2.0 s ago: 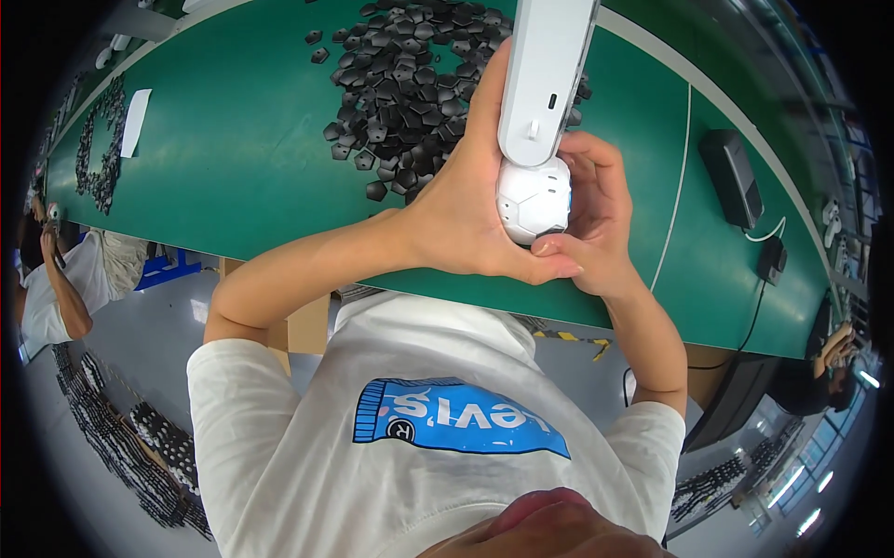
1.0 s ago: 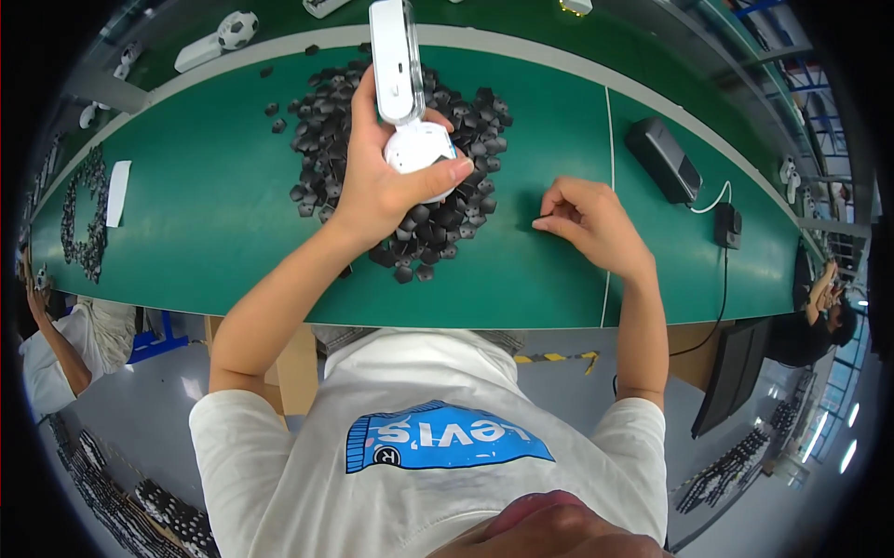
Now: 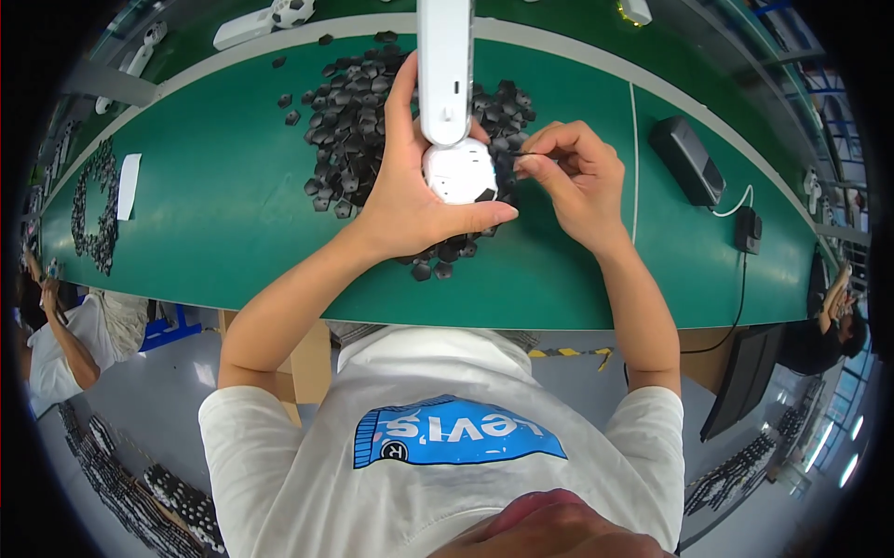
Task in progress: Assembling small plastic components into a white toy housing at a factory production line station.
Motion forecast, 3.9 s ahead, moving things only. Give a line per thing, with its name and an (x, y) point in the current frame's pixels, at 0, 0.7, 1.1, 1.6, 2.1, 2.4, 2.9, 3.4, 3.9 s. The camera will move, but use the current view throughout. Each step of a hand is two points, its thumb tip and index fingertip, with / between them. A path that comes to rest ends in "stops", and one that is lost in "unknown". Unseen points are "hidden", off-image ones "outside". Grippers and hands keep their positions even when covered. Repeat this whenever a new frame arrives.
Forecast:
white soccer-ball handheld fan: (448, 119) (504, 138) (496, 133) (491, 129) (484, 129) (509, 146) (520, 165) (494, 173) (480, 143)
black plastic pentagon piece: (518, 155) (497, 193) (508, 206) (545, 161) (501, 176) (493, 198) (492, 216) (476, 226) (472, 202)
left hand: (507, 214)/(423, 62) (496, 226)/(457, 80) (501, 218)/(434, 73) (499, 213)/(434, 70) (494, 208)/(434, 65) (489, 221)/(480, 88) (485, 229)/(505, 110) (481, 228)/(502, 110) (470, 213)/(476, 86)
right hand: (519, 162)/(535, 155) (497, 185)/(503, 188) (506, 212)/(525, 204) (549, 169)/(559, 165) (511, 181)/(507, 167) (503, 197)/(502, 175) (493, 216)/(492, 170) (484, 220)/(477, 170) (491, 201)/(481, 152)

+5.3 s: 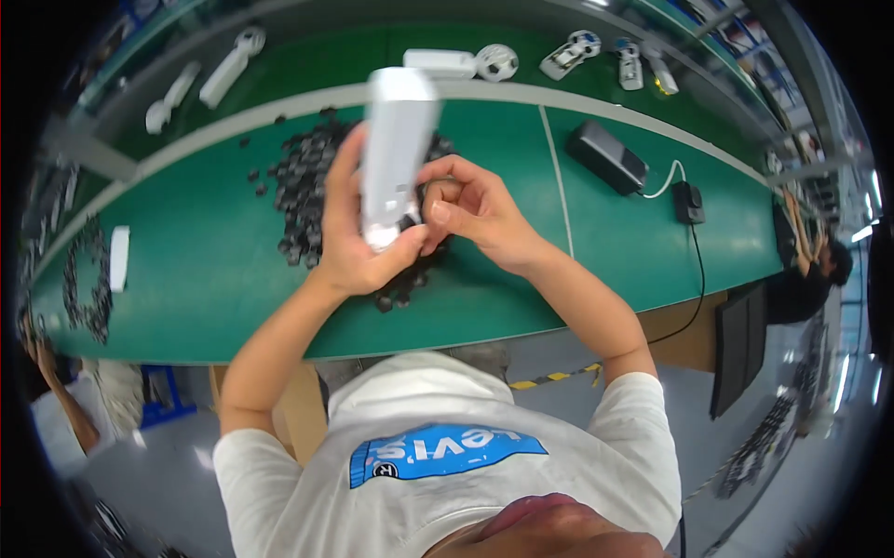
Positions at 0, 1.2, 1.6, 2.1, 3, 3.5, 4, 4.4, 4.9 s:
white soccer-ball handheld fan: (394, 167) (268, 50) (268, 50) (268, 50) hidden hidden hidden hidden hidden
white soccer-ball fan with yellow lights: (659, 71) (653, 69) (529, 24) (335, 149) (286, 153) (288, 158) (334, 151) (372, 165) (369, 167)
black plastic pentagon piece: hidden hidden hidden hidden (452, 157) (453, 176) (420, 196) (395, 226) (393, 227)
left hand: (415, 237)/(376, 137) (324, 124)/(318, 96) (340, 135)/(355, 114) (338, 193)/(357, 146) (304, 191)/(329, 141) (338, 191)/(334, 139) (384, 219)/(356, 155) (401, 239)/(380, 168) (397, 234)/(385, 176)
right hand: (434, 213)/(417, 172) (672, 82)/(668, 85) (598, 60)/(564, 48) (372, 52)/(369, 42) (458, 167)/(462, 160) (455, 178)/(446, 175) (418, 192)/(425, 187) (399, 220)/(408, 219) (394, 222)/(413, 218)

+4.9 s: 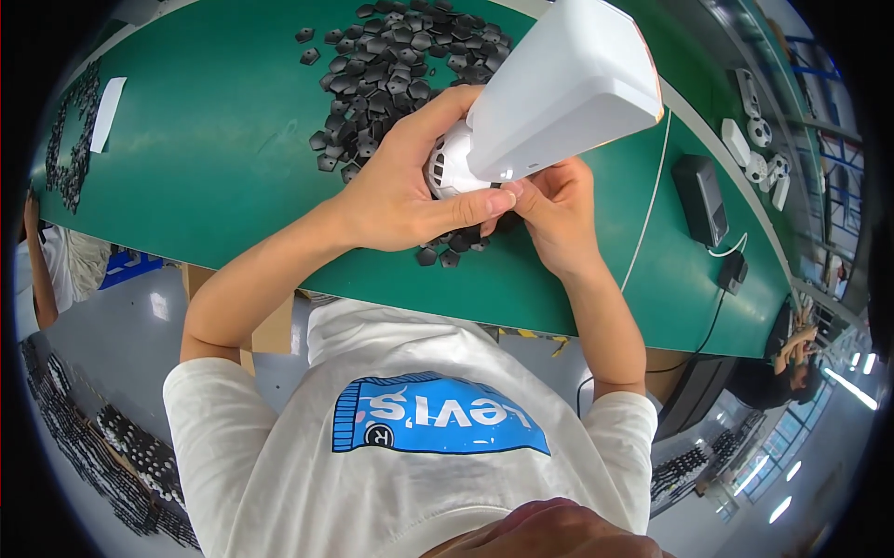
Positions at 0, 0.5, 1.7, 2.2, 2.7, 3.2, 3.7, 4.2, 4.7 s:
white soccer-ball fan with yellow lights: (531, 114) (525, 109) (507, 93) (376, 66) (436, 72) (456, 76) (454, 100) (474, 101) (484, 111)
black plastic pentagon piece: (497, 186) (500, 195) hidden hidden (464, 111) (478, 125) (490, 146) (501, 142) (510, 162)
black plastic pentagon piece: hidden hidden hidden (572, 112) (584, 112) (519, 162) (509, 204) (508, 192) (512, 212)
left hand: (508, 205)/(518, 119) (492, 198)/(505, 118) (479, 177)/(496, 114) (422, 96)/(436, 43) (481, 152)/(478, 64) (498, 165)/(484, 74) (499, 218)/(488, 61) (511, 230)/(489, 79) (515, 247)/(497, 100)
right hand: (499, 177)/(520, 180) (502, 187)/(522, 184) (520, 167)/(525, 162) (575, 128)/(583, 111) (588, 118)/(590, 111) (534, 170)/(536, 159) (503, 212)/(521, 200) (501, 202)/(527, 189) (498, 213)/(525, 149)

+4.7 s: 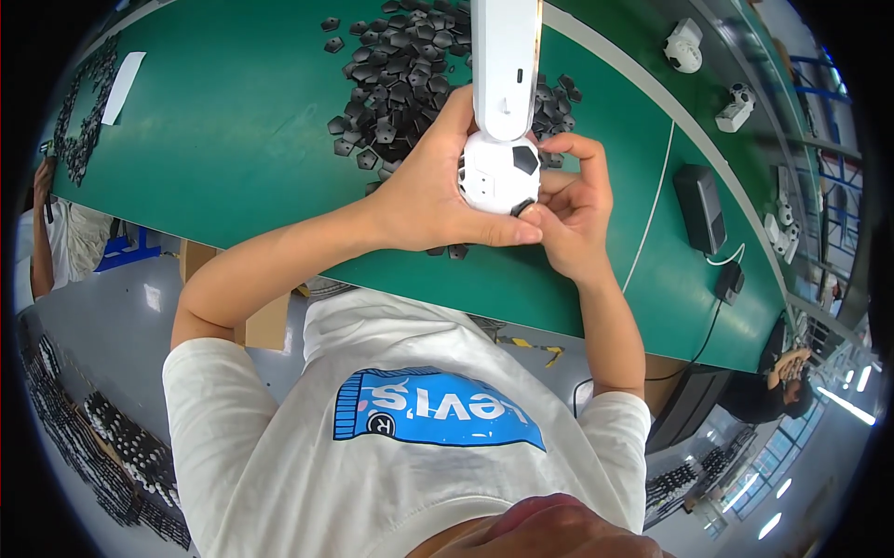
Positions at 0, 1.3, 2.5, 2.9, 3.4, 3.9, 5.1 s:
white soccer-ball fan with yellow lights: (503, 109) (517, 106) (473, 70) (482, 76) (485, 88) (491, 101) (500, 105)
black plastic pentagon piece: (525, 159) (530, 161) (501, 97) hidden hidden hidden hidden
black plastic pentagon piece: (524, 208) (522, 210) (508, 142) (516, 160) (525, 149) (513, 136) (532, 154)
black plastic pentagon piece: hidden hidden (556, 149) (532, 191) (534, 191) (532, 196) (525, 197)
left hand: (527, 241)/(514, 101) (531, 230)/(489, 57) (516, 155)/(462, 24) (518, 194)/(525, 118) (520, 209)/(523, 108) (525, 215)/(509, 87) (518, 212)/(537, 125)
right hand: (511, 208)/(538, 149) (505, 251)/(529, 117) (558, 154)/(568, 146) (531, 183)/(558, 179) (530, 194)/(545, 186) (529, 189)/(545, 186) (516, 202)/(547, 191)

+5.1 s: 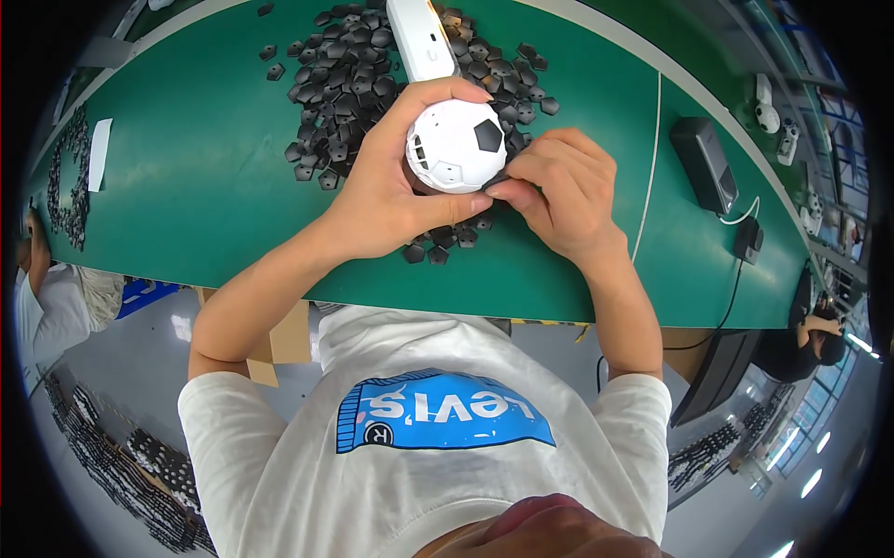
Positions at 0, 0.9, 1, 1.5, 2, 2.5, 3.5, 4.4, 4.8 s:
white soccer-ball fan with yellow lights: (440, 91) (446, 99) (444, 84) (441, 81) (436, 91) (464, 117) (463, 118) (447, 101) (422, 109)
black plastic pentagon piece: (487, 135) (492, 148) (491, 142) (486, 125) (477, 132) (476, 158) (471, 158) (445, 128) (378, 169)
black plastic pentagon piece: (494, 183) (503, 199) (506, 188) (505, 174) (492, 184) (487, 210) (474, 210) (519, 147) (535, 126)
left hand: (486, 201)/(486, 102) (481, 205)/(478, 96) (485, 204)/(479, 96) (495, 203)/(475, 89) (489, 223)/(468, 95) (483, 227)/(469, 111) (486, 232)/(457, 108) (477, 196)/(438, 92) (419, 238)/(393, 96)
right hand: (486, 190)/(517, 172) (494, 199)/(519, 180) (496, 196)/(518, 177) (501, 181)/(522, 166) (485, 191)/(513, 167) (489, 218)/(507, 208) (476, 217)/(497, 200) (496, 168)/(507, 139) (554, 115)/(546, 72)

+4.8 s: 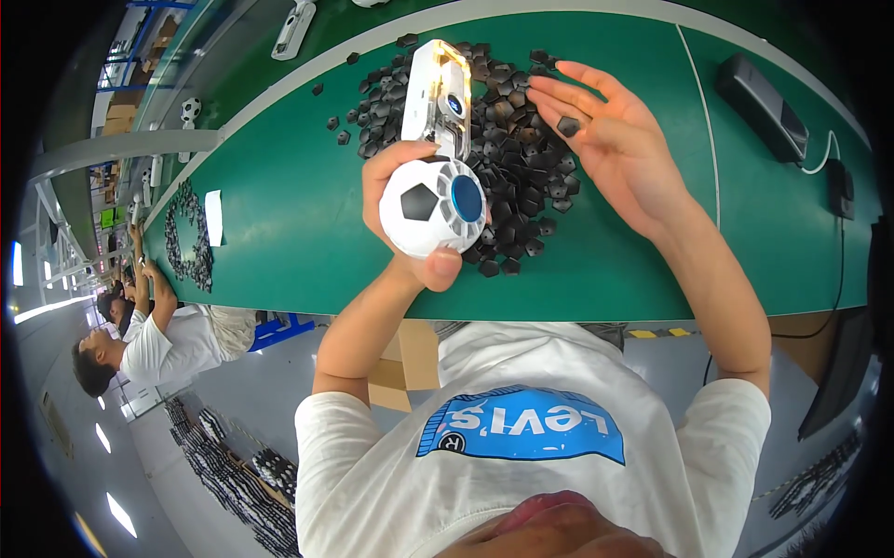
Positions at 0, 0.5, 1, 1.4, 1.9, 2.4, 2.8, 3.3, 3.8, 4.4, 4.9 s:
white soccer-ball fan with yellow lights: (437, 146) (456, 157) (432, 147) (451, 149) (453, 139) (454, 142) (453, 136) (462, 139) (481, 140) (474, 143) (328, 211)
black plastic pentagon piece: (418, 202) (444, 206) (400, 176) (429, 173) (468, 159) (474, 165) (469, 160) (480, 161) (499, 168) (476, 185) (252, 294)
black plastic pentagon piece: hidden hidden hidden hidden hidden (542, 133) (522, 153) (524, 207) (523, 215) hidden hidden
left hand: (449, 250)/(424, 140) (465, 270)/(425, 153) (415, 240)/(422, 136) (447, 237)/(438, 134) (503, 214)/(458, 135) (505, 213)/(459, 137) (501, 211)/(456, 133) (519, 233)/(462, 127) (533, 250)/(477, 129) (516, 241)/(463, 142) (262, 393)/(287, 233)
right hand: (576, 109)/(559, 71) (559, 129)/(536, 109) (544, 153)/(540, 137) (541, 166)/(553, 159) (533, 185)/(526, 169) (557, 131)/(546, 116) (543, 148)/(528, 137) (538, 214)/(534, 197) (526, 221)/(522, 169) (498, 230)/(474, 204) (582, 98)/(573, 82)

